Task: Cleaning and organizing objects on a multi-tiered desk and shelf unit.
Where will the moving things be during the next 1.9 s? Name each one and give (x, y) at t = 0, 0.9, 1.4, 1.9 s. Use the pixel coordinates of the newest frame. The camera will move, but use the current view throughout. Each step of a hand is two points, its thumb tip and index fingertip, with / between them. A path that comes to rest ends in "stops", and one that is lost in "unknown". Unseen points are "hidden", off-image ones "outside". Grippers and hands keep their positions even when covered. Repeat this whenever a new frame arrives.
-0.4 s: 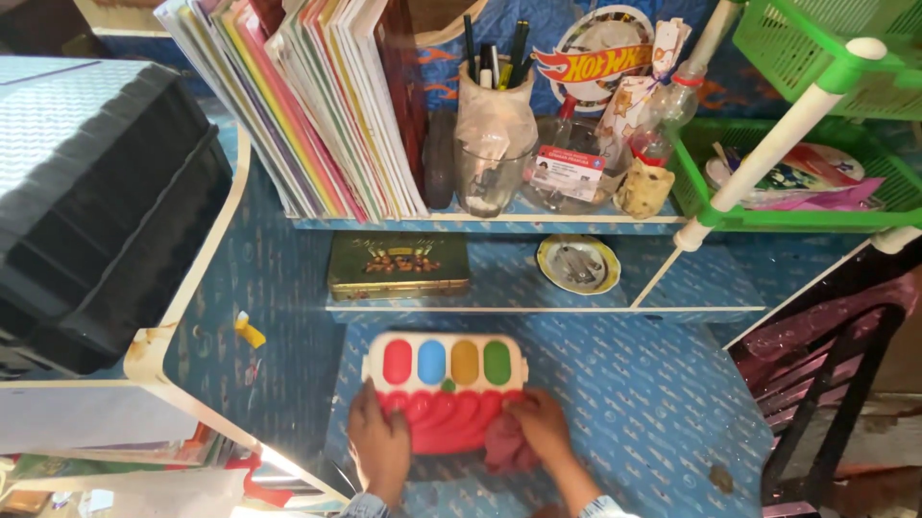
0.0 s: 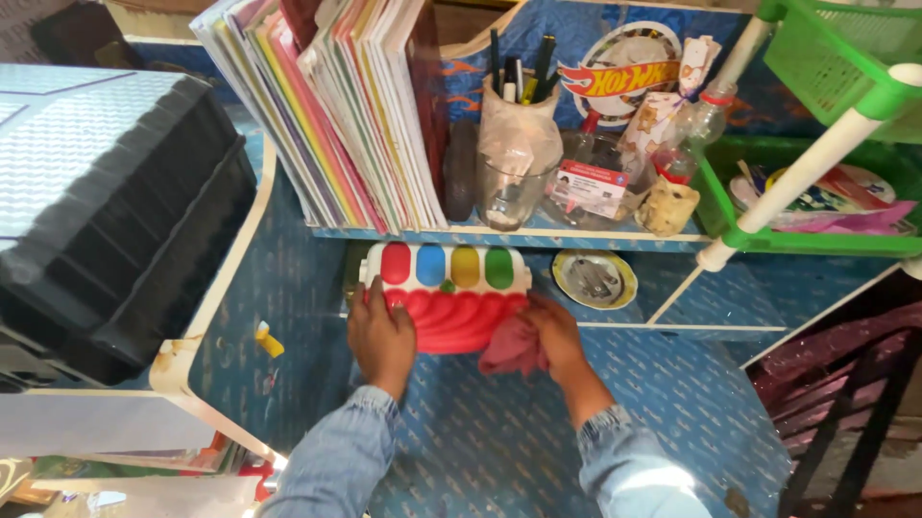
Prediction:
red and white toy piano: (447, 298) (425, 273) (424, 272) (431, 268)
pink cloth: (511, 347) (504, 278) (463, 300) (537, 362)
left hand: (398, 307)/(373, 277) (417, 304)/(403, 269) (403, 314)/(395, 262) (426, 304)/(414, 254)
right hand: (525, 312)/(526, 295) (508, 282)/(505, 259) (478, 302)/(475, 278) (551, 365)/(554, 350)

